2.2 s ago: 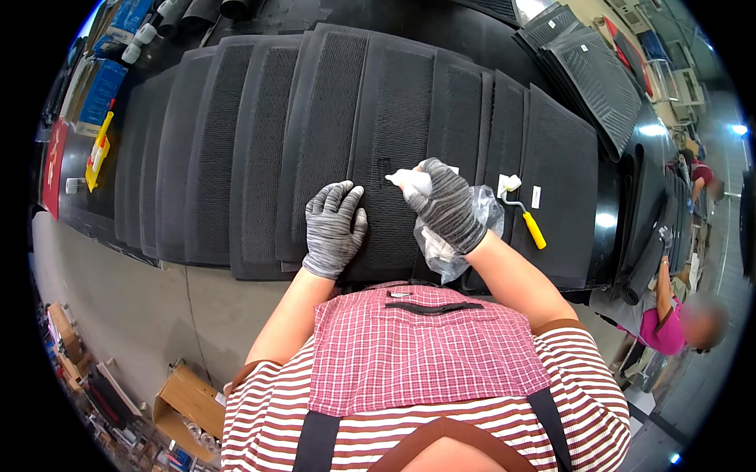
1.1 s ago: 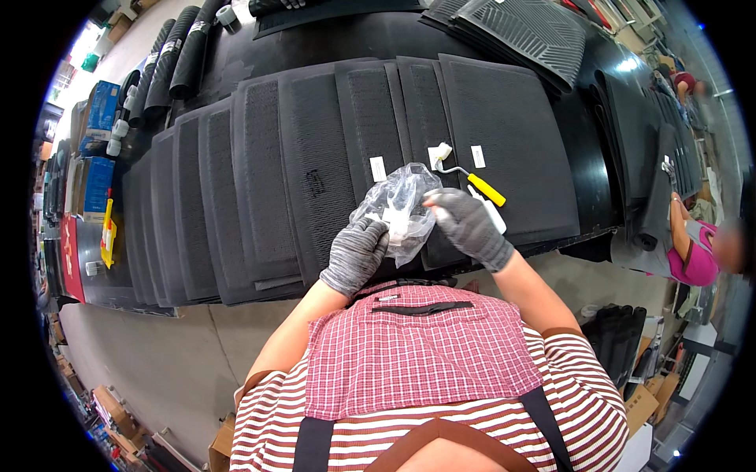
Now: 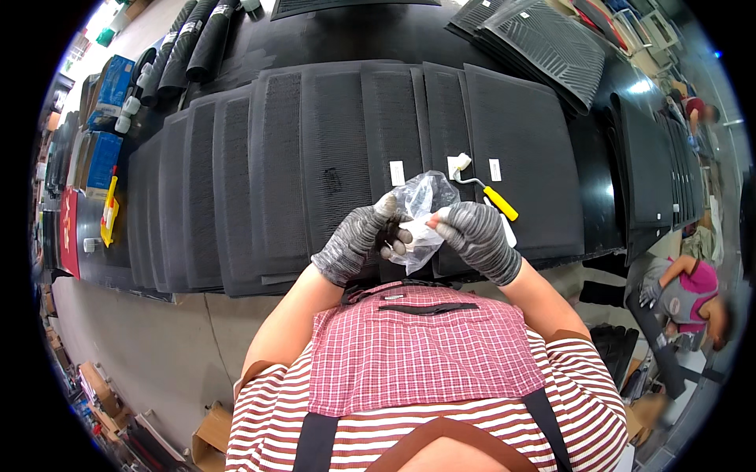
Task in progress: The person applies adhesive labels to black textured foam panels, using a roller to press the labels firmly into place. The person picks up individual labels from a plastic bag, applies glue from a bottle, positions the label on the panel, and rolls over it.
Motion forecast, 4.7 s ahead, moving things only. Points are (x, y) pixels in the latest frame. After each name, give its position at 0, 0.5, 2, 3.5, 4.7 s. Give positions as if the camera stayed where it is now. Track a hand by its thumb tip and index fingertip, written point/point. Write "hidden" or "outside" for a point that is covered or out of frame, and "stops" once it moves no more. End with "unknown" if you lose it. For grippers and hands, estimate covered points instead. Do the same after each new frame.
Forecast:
small yellow-handled roller: (486, 190) (486, 190) (486, 190) (359, 190) (354, 193)
small white label: (417, 224) (374, 207) (331, 179) stops
left hand: (400, 207)/(406, 224) (372, 211)/(375, 213) (339, 213)/(340, 197) (348, 249)/(353, 233) (339, 262)/(347, 252)
right hand: (436, 228)/(436, 220) (386, 207)/(392, 199) (345, 170)/(345, 157) (368, 211)/(371, 186) (360, 211)/(363, 186)

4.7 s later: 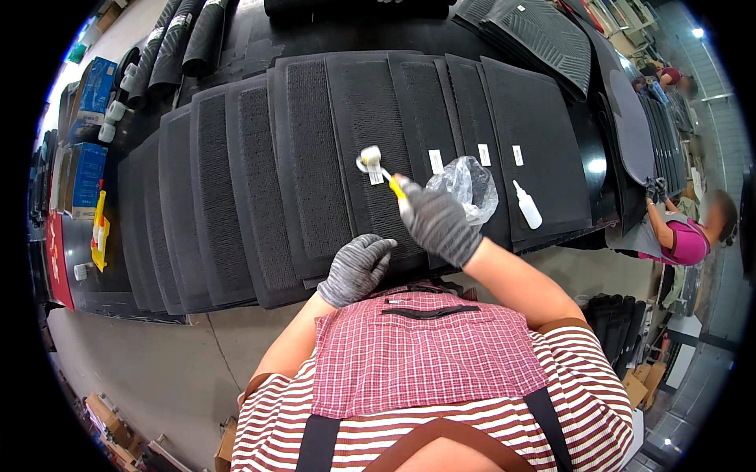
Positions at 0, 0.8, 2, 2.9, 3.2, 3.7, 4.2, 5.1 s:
white glue bottle: (528, 209) (516, 205) (409, 219) (370, 188) (349, 152) (335, 148) (339, 171) (341, 145)
clear plastic bag of labels: (467, 192) (466, 214) (210, 182) (208, 190) stops
small yellow-handled roller: (393, 183) (527, 206) (432, 198) (426, 195) stops
left hand: (385, 255)/(393, 243) (435, 214)/(440, 204) (225, 214)/(229, 192) (300, 229)/(304, 208) stops
right hand: (403, 201)/(403, 175) (518, 214)/(526, 200) (432, 207)/(447, 195) (365, 187)/(374, 173) (339, 153)/(355, 143) (325, 153)/(336, 137) (328, 175)/(339, 158) (331, 147)/(342, 135)

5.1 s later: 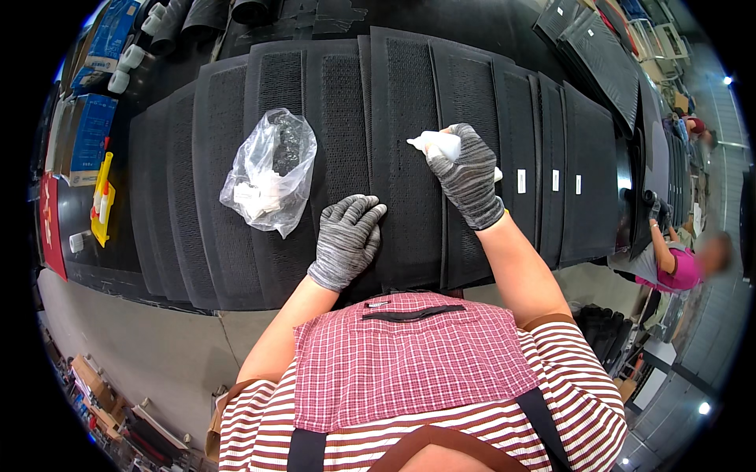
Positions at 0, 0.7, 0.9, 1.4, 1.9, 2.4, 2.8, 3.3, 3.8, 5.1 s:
white glue bottle: (437, 145) (438, 168) (439, 169) (438, 168) (429, 171) (442, 188) (442, 229) hidden hidden (436, 230)
clear plastic bag of labels: (270, 172) (270, 172) (270, 172) (270, 172) (270, 172) (270, 172) (271, 162) (285, 179) (292, 185) (284, 176)
right hand: (429, 146)/(441, 135) (429, 170)/(442, 158) (429, 171)/(442, 158) (428, 169)/(442, 155) (420, 170)/(433, 154) (449, 182)/(454, 172) (454, 230)/(462, 219) (326, 182)/(310, 176) (301, 184)/(315, 176) (438, 191)/(437, 186)

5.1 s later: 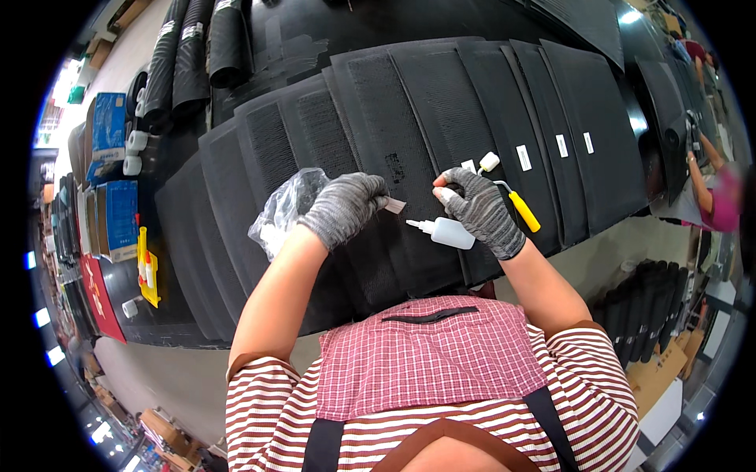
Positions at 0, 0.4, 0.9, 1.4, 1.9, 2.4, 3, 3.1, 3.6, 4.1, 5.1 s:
white glue bottle: (448, 232) (448, 232) (448, 232) (448, 232) (448, 232) (448, 232) (448, 232) (448, 232) (448, 232) (445, 230) (356, 193)
small yellow-handled roller: (512, 192) (512, 192) (512, 192) (512, 192) (513, 193) (415, 153) (416, 185) (426, 204) (436, 211) (457, 180) (457, 180)
small white label: (395, 205) (396, 182) (395, 172) (393, 169) stops
left hand: (381, 200)/(379, 194) (385, 174)/(383, 166) (387, 160)/(383, 154) (376, 158)/(385, 147) (350, 221)/(353, 204) (339, 258)/(341, 244) (334, 260)/(336, 247) (331, 262)/(332, 249) (318, 264)/(318, 253) (345, 238)/(352, 216) (309, 225)/(295, 204)
right hand: (438, 192)/(437, 187) (419, 194)/(415, 186) (411, 190)/(409, 182) (475, 189)/(478, 173) (517, 215)/(524, 199) (426, 175)/(424, 151) (430, 208)/(429, 183) (436, 222)/(435, 198) (450, 224)/(445, 199) (463, 231)/(464, 204) (362, 196)/(371, 177)

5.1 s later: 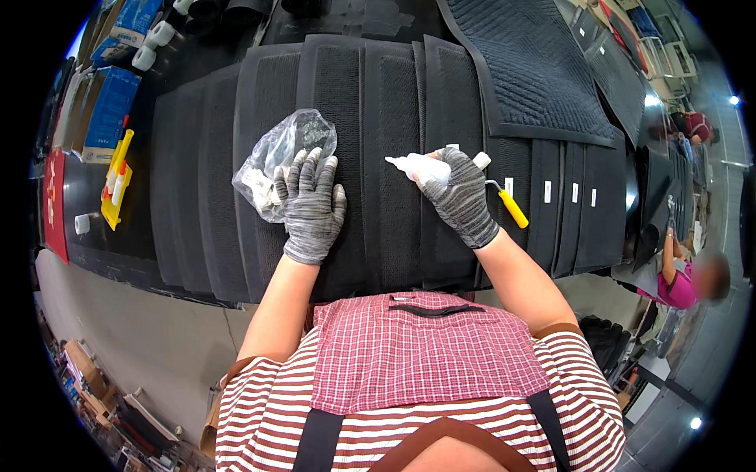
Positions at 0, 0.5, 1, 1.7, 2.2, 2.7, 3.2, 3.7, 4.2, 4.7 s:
white glue bottle: (423, 169) (420, 201) (420, 175) (430, 183) (423, 203) (419, 180) (423, 185) (425, 201) (443, 223) (446, 225)
right hand: (416, 175)/(427, 160) (415, 208)/(425, 192) (413, 181)/(425, 166) (424, 190)/(435, 175) (418, 208)/(427, 192) (414, 190)/(423, 174) (419, 190)/(427, 176) (422, 202)/(433, 185) (445, 227)/(447, 217) (346, 165)/(333, 153)

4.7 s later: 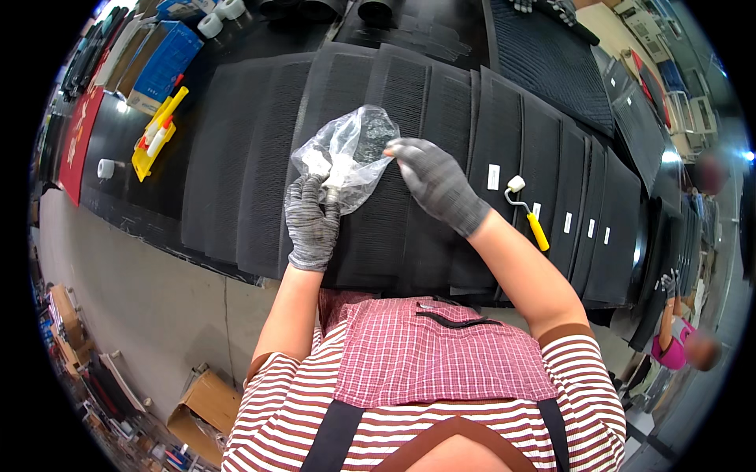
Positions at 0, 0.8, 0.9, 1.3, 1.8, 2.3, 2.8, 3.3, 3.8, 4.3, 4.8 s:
small yellow-handled roller: (529, 214) (529, 214) (529, 214) (529, 214) (529, 214) (529, 214) (529, 214) (527, 215) (508, 225) (462, 186) (456, 199)
small white label: hidden hidden (354, 148) (406, 171) (441, 209) (439, 192) (436, 188) stops
left hand: (333, 191)/(326, 175) (324, 193)/(312, 171) (324, 193)/(312, 171) (403, 185)/(393, 164) (417, 215)/(416, 208) (424, 219)/(426, 207) (426, 217)/(430, 203) (407, 223)/(416, 209) (402, 232)/(408, 220) stops
right hand: (399, 166)/(390, 153) (357, 155)/(362, 152) (363, 153)/(368, 148) (419, 169)/(418, 166) (449, 206)/(449, 201) (441, 187)/(443, 183) (436, 183)/(438, 177) (531, 219)/(538, 214) (509, 246)/(515, 227) (460, 206)/(467, 183) (458, 218)/(463, 197)

